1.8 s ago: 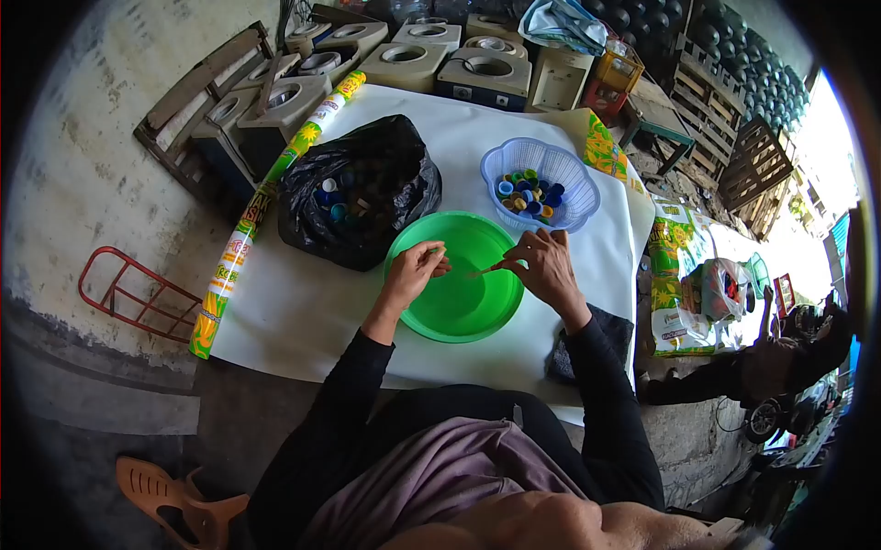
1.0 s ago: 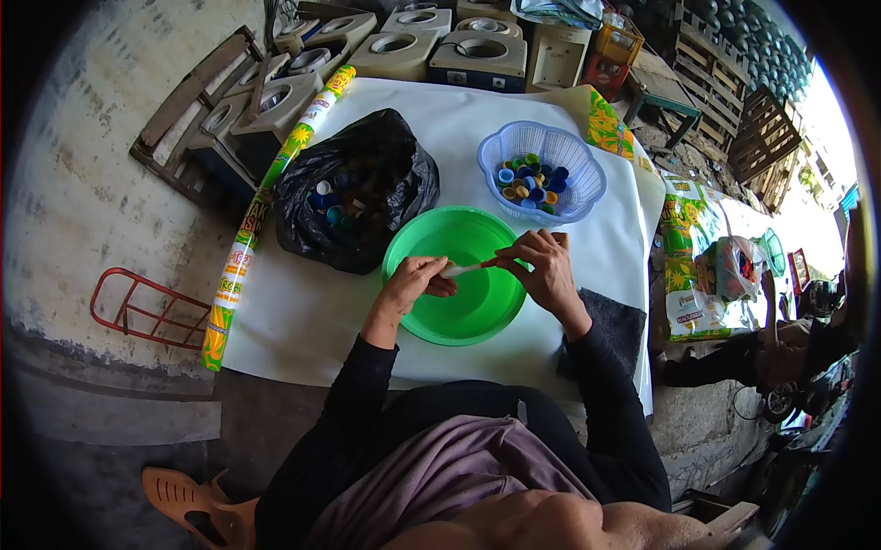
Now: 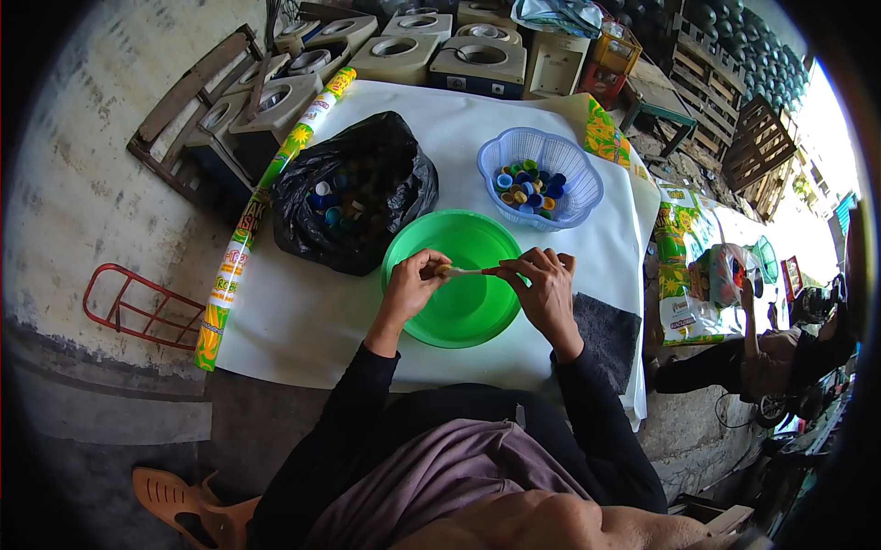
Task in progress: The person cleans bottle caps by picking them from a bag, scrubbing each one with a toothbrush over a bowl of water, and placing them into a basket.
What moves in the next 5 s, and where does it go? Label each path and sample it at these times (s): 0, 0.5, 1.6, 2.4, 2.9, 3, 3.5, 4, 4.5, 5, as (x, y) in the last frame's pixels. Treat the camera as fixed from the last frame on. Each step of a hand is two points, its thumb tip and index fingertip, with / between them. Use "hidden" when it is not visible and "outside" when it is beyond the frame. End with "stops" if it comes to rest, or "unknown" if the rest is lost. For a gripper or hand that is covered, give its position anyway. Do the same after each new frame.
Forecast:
red and white toothbrush: (486, 271) (495, 285) (482, 284) (484, 284) (485, 274) (479, 282) (485, 289) (480, 279) (482, 276) (499, 276)
left hand: (447, 278)/(445, 261) (453, 282)/(455, 266) (444, 286)/(445, 260) (447, 286)/(444, 266) (438, 286)/(434, 269) (442, 288)/(437, 273) (423, 256)/(432, 248) (433, 254)/(442, 252) (447, 279)/(444, 260) (435, 277)/(436, 257)
right hand: (501, 275)/(506, 265) (509, 290)/(514, 282) (497, 290)/(502, 280) (500, 290)/(505, 280) (500, 281)/(504, 271) (495, 286)/(499, 276) (493, 288)/(498, 281) (496, 283)/(498, 273) (499, 282)/(503, 271) (502, 281)/(509, 275)

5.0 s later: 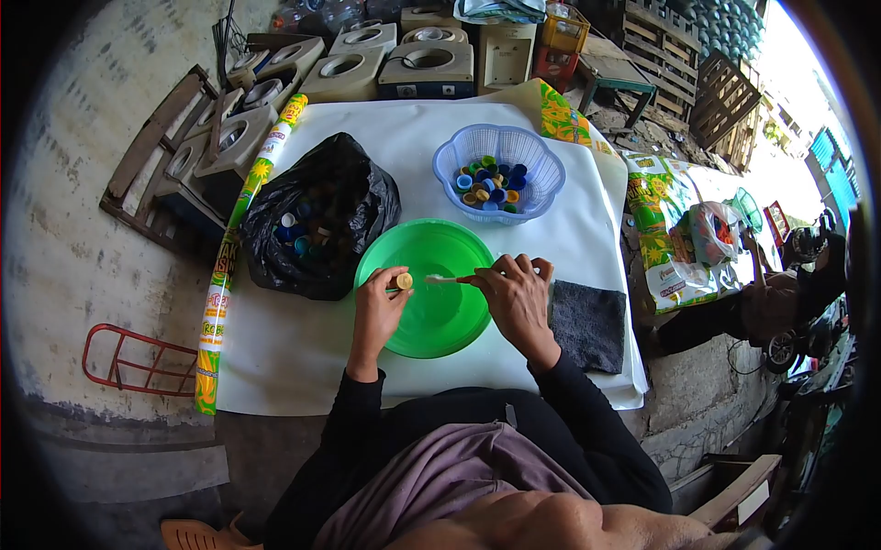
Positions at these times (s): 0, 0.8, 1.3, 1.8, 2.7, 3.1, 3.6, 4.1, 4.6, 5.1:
red and white toothbrush: (468, 279) (492, 304) (499, 309) (498, 308) (456, 290) (460, 280) (456, 288) (463, 285) (454, 294) (451, 291)
yellow bottle cap: (403, 280) (416, 283) (473, 177) hidden hidden hidden hidden hidden hidden hidden
yellow bottle cap: hidden hidden hidden hidden (396, 270) (415, 288) (401, 280) (416, 292) (407, 288) (406, 291)
left hand: (407, 290)/(405, 270) (418, 291)/(419, 272) (476, 176)/(474, 153) (308, 221)/(312, 216) (400, 280)/(396, 262) (421, 296)/(412, 275) (393, 276)/(401, 265) (405, 281)/(423, 277) (408, 284)/(412, 270) (413, 296)/(404, 282)
right hand: (472, 283)/(478, 276) (505, 308)/(509, 300) (513, 315)/(516, 304) (511, 312)/(514, 302) (467, 289)/(473, 285) (477, 284)/(481, 278) (475, 289)/(478, 282) (482, 287)/(485, 277) (472, 295)/(476, 286) (470, 293)/(472, 286)

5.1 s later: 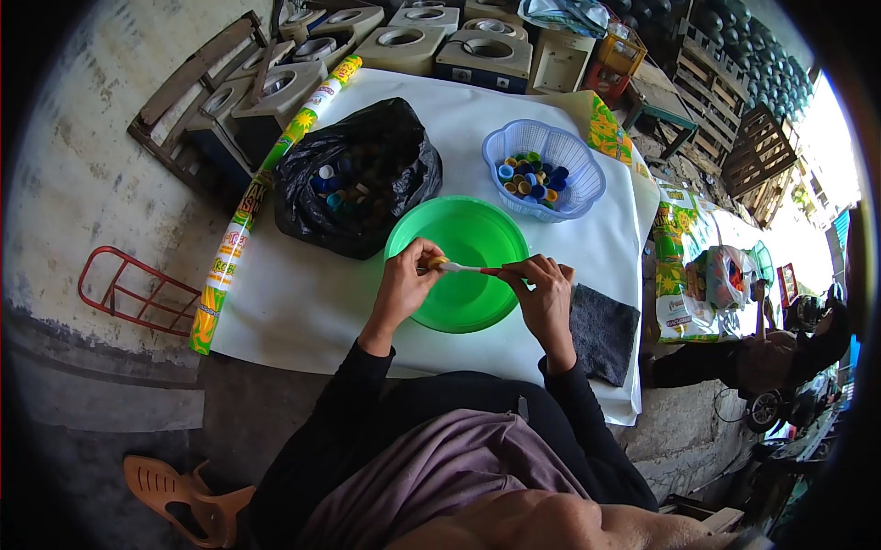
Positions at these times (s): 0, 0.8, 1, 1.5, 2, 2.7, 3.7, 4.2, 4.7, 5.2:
red and white toothbrush: (485, 271) (491, 264) (485, 266) (490, 269) (489, 255) (495, 257) (486, 257) (499, 250) (498, 276) (502, 295)
yellow bottle cap: (438, 263) (434, 260) (433, 263) (436, 261) (433, 260) (438, 261) (439, 259) (442, 252) (448, 253) (485, 208)
left hand: (443, 269)/(437, 253) (438, 264)/(433, 255) (441, 267)/(434, 256) (439, 265)/(432, 256) (440, 265)/(433, 255) (441, 262)/(435, 254) (442, 268)/(439, 247) (435, 244)/(445, 242) (448, 256)/(449, 239) (484, 218)/(488, 200)
right hand: (503, 277)/(506, 270) (507, 269)/(509, 264) (506, 269)/(508, 266) (503, 269)/(508, 264) (505, 262)/(508, 258) (508, 264)/(514, 258) (501, 267)/(508, 261) (512, 261)/(518, 255) (512, 282)/(520, 273) (518, 303)/(527, 294)

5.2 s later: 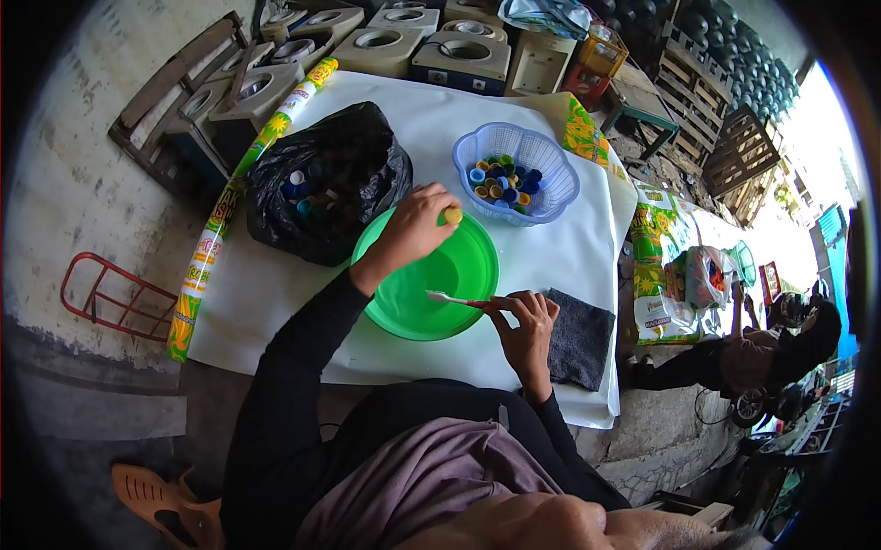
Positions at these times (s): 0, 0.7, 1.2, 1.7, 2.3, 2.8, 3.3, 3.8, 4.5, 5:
red and white toothbrush: (469, 302) (473, 305) (470, 303) (457, 290) (463, 268) (472, 268) (474, 269) (464, 276) (464, 263) (456, 265)
yellow bottle cap: hidden hidden hidden (325, 180) (397, 243) (421, 268) (422, 275) (415, 274) (417, 268) (407, 264)
left hand: (451, 224)/(455, 206) (337, 145)/(337, 137) (334, 156)/(336, 150) (327, 185)/(325, 173) (385, 243)/(400, 232) (420, 274)/(426, 259) (425, 280)/(419, 268) (420, 279)/(411, 267) (418, 275)/(415, 258) (408, 268)/(402, 257)
right hand: (487, 310)/(495, 300) (487, 311)/(494, 302) (487, 309)/(495, 298) (476, 294)/(483, 282) (478, 277)/(485, 268) (486, 278)/(492, 271) (486, 277)/(492, 272) (479, 283)/(485, 278) (485, 271)/(489, 264) (473, 272)/(480, 265)

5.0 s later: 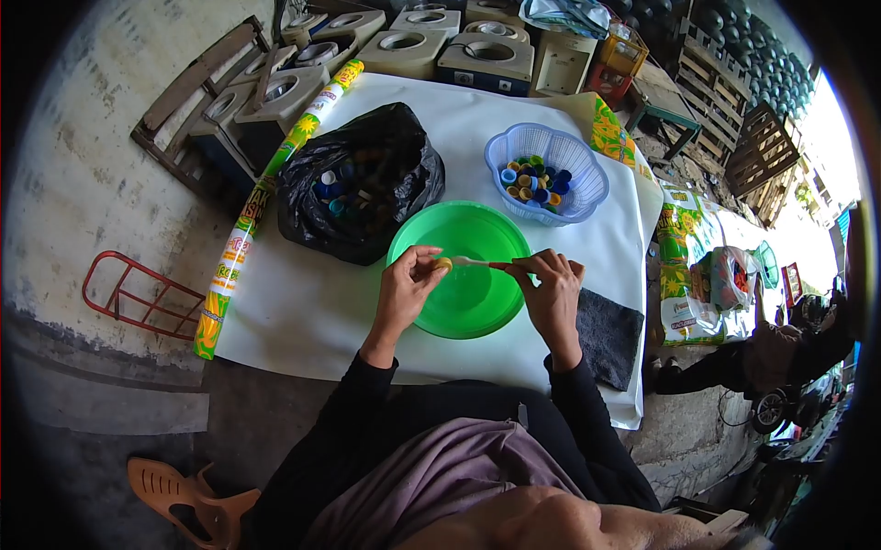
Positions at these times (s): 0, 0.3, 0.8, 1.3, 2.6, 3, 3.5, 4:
left hand: (444, 267)/(438, 255) (447, 271)/(443, 261) (451, 276)/(445, 258) (435, 250)/(441, 250) (443, 271)/(436, 253) stops

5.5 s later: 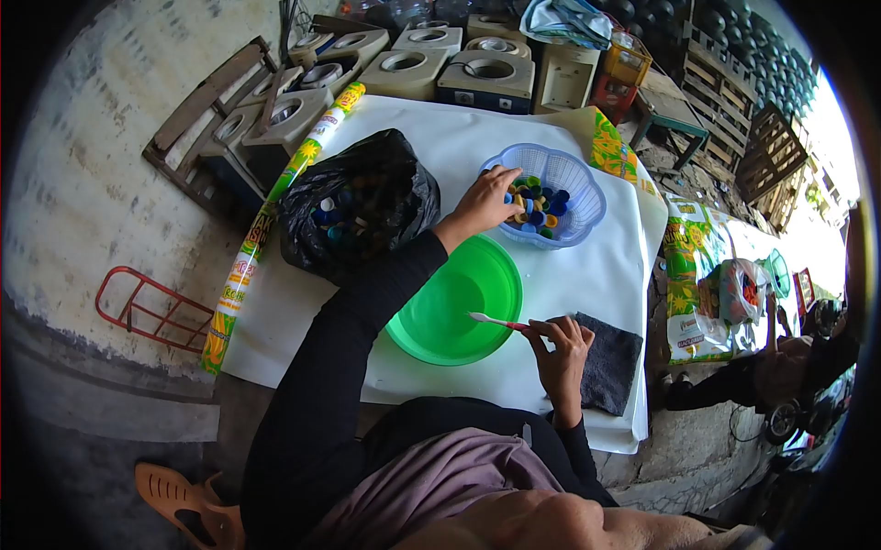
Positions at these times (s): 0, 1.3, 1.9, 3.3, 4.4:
red and white toothbrush: (511, 324) (506, 323) (489, 308) (482, 294) (479, 297)
yellow bottle cap: hidden hidden (365, 201) (435, 295) (428, 291)
left hand: (522, 199)/(521, 178) (350, 195)/(354, 184) (369, 211)/(363, 198) (446, 305)/(437, 285) (439, 294)/(431, 285)
right hand: (524, 332)/(533, 324) (521, 330)/(529, 321) (501, 314)/(509, 304) (499, 303)/(504, 295) (499, 299)/(502, 294)

